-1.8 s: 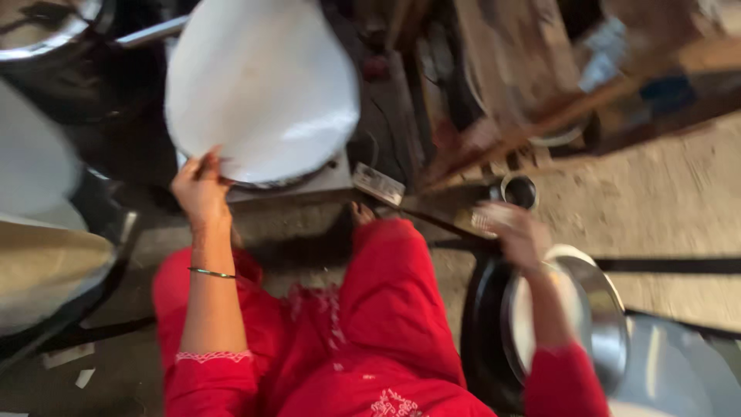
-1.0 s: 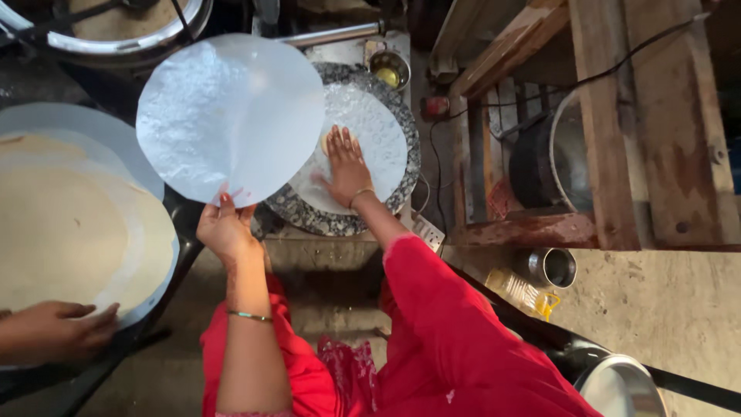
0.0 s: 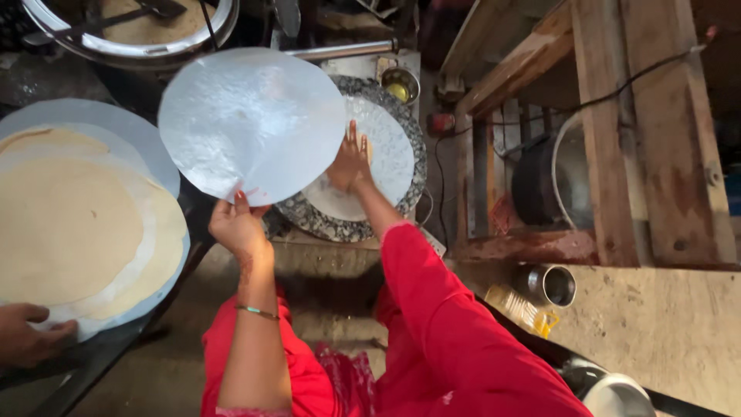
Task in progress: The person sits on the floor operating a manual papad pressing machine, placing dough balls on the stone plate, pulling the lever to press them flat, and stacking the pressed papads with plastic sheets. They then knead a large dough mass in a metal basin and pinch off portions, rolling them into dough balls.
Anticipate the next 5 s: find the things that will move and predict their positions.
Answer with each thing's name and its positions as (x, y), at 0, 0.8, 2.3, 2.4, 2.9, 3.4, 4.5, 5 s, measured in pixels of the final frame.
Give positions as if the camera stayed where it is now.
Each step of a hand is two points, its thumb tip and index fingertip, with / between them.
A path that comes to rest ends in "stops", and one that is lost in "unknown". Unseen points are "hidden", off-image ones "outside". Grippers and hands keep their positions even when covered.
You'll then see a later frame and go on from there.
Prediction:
round translucent plastic sheet: (252, 125) (346, 157) stops
papad dough piece: (361, 151) (345, 156) stops
steel roller lever frame: (342, 50) (342, 50) (364, 41) (367, 44) (400, 118) (350, 160) (353, 164) (355, 167)
thin dark wooden stick: (466, 296) (466, 296) (466, 296) (466, 296) (466, 296) (461, 293) (450, 275) (448, 280)
left hand: (239, 191)/(241, 183) (327, 210)/(329, 189) (338, 19)/outside (338, 40)/(319, 13) (290, 223)/(287, 232) (341, 310)/(330, 298) (350, 311)/(333, 297) (351, 297)/(336, 290)
right hand: (309, 136)/(330, 96) (434, 208)/(398, 219) (400, 193)/(391, 191) (401, 193)/(393, 192) (444, 205)/(442, 212) (490, 326)/(494, 321) (467, 308)/(469, 304) (464, 318)/(467, 312)

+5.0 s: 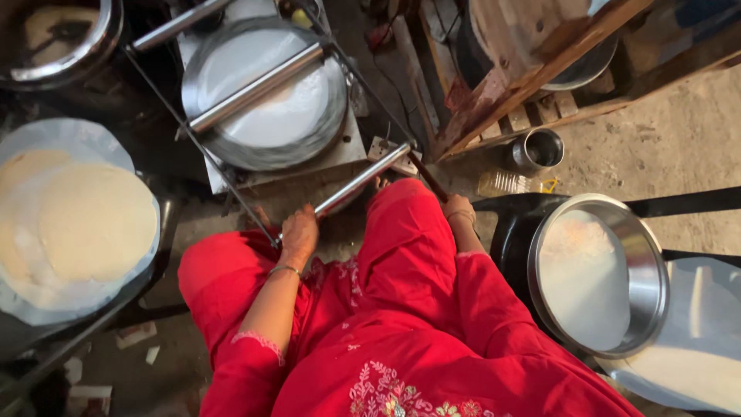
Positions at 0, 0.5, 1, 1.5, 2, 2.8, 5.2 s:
steel roller lever frame: (257, 87) (256, 88) (252, 91) (253, 89) (255, 87) (258, 83) (198, 5)
thin dark wooden stick: (428, 177) (424, 180) (422, 183) (420, 184) (466, 178) hidden (423, 151)
left hand: (322, 210)/(310, 210) (324, 211)/(311, 210) (320, 214)/(308, 215) (323, 211)/(311, 213) (323, 208)/(312, 210) (326, 202)/(311, 204) (276, 117)/(252, 94)
right hand: (439, 199)/(444, 195) (434, 199)/(439, 196) (440, 207)/(440, 202) (435, 197)/(436, 198) (495, 185)/(496, 186) (492, 181)/(495, 175) (305, 100)/(334, 93)

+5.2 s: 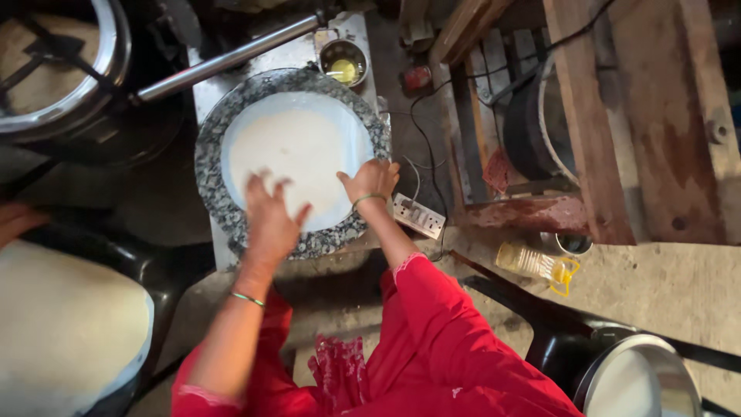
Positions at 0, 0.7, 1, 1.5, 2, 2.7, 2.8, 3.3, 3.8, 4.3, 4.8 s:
round translucent plastic sheet: (296, 161) (263, 154) (146, 188) (181, 255) (217, 259) (221, 251) (214, 264) (219, 253) (235, 197) (297, 163) (299, 163)
round translucent plastic sheet: (301, 161) (301, 161) (301, 161) (301, 161) (301, 161) (301, 161) (301, 161) (301, 159) (309, 139) (377, 94) (421, 233)
papad dough piece: (287, 160) (287, 160) (287, 160) (287, 160) (287, 160) (287, 160) (287, 160) (287, 160) (297, 142) (379, 80) (418, 214)
left hand: (307, 204)/(282, 175) (224, 180)/(233, 169) (96, 256)/(89, 246) (130, 321)/(125, 302) (156, 304)/(153, 290) (151, 305)/(153, 295) (144, 314)/(143, 302) (155, 305)/(156, 298) (182, 260)/(193, 257) (250, 215)/(255, 221) (255, 211)/(258, 208)
right hand: (338, 173)/(372, 167) (344, 149)/(360, 136) (356, 141)/(370, 129) (357, 156)/(369, 142) (355, 163)/(366, 147) (337, 178)/(344, 158) (334, 182)/(340, 162) (331, 186)/(337, 165) (318, 197)/(316, 170) (446, 98)/(438, 79) (480, 172)/(478, 155)

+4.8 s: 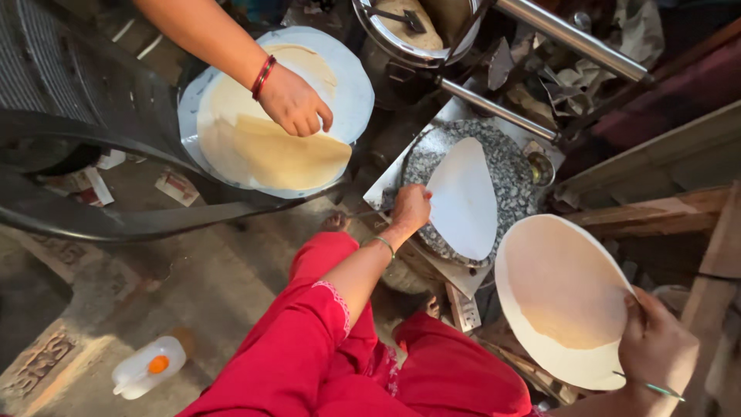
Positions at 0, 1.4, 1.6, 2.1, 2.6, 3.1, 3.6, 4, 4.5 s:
round translucent plastic sheet: (463, 199) (473, 192) (460, 184) (453, 198) (453, 198) hidden hidden hidden hidden
round translucent plastic sheet: (564, 301) (273, 120) (273, 120) hidden hidden hidden hidden hidden hidden
papad dough piece: (567, 290) (272, 120) (272, 120) hidden hidden hidden hidden hidden hidden
shallow steel pan: outside outside outside outside outside outside outside outside (490, 360)
left hand: (428, 197)/(429, 198) (439, 195)/(440, 202) (449, 214)/(454, 217) (480, 236)/(485, 245) (454, 243)/(451, 255) (499, 395)/(498, 396) outside outside (486, 376)/(493, 362)
right hand: (633, 301)/(637, 292) (424, 294)/(425, 277) (464, 346)/(465, 334) outside/(493, 415) outside outside outside outside outside

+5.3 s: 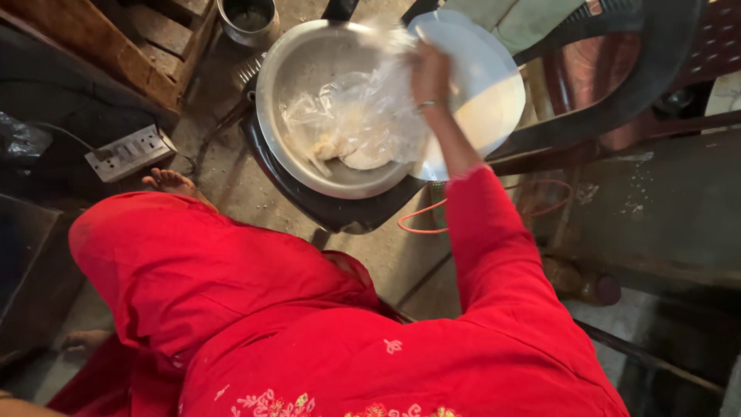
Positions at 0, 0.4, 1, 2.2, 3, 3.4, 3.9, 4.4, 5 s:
deep metal basin: (343, 110) (343, 110) (333, 113) (307, 117) (316, 111) (311, 114) (310, 113) (310, 110) (325, 117)
clear crinkled plastic wrap: (359, 107) (380, 103) (447, 104) (388, 92) stops
large dough mass: (359, 141) (359, 141) (359, 141) (359, 141) (319, 143) (326, 137) (351, 121) (327, 111) (310, 130)
right hand: (412, 60)/(407, 56) (412, 83)/(425, 43) (472, 109)/(479, 100) (251, 107)/(242, 85) (319, 136)/(318, 102) (311, 150)/(303, 115) (343, 120)/(358, 66) (341, 122)/(339, 75) (347, 142)/(344, 118)

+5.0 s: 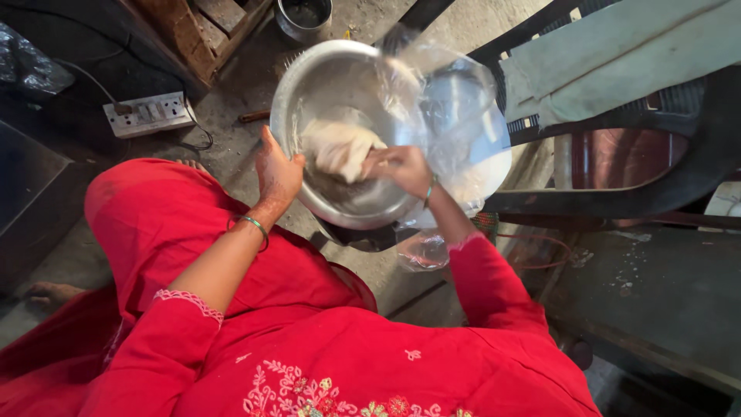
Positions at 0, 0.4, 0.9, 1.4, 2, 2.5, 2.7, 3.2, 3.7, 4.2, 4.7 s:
deep metal basin: (354, 134) (354, 134) (366, 128) (364, 96) stops
large dough mass: (342, 148) (324, 148) (406, 109) (92, 107) outside outside outside outside outside stops
left hand: (299, 156)/(262, 125) (302, 153)/(265, 122) (320, 149)/(283, 128) (77, 88)/(86, 48) outside outside outside outside outside outside outside
right hand: (372, 166)/(374, 142) (308, 168)/(328, 127) (415, 90)/(415, 77) (139, 163)/(104, 71) outside outside outside outside outside outside outside

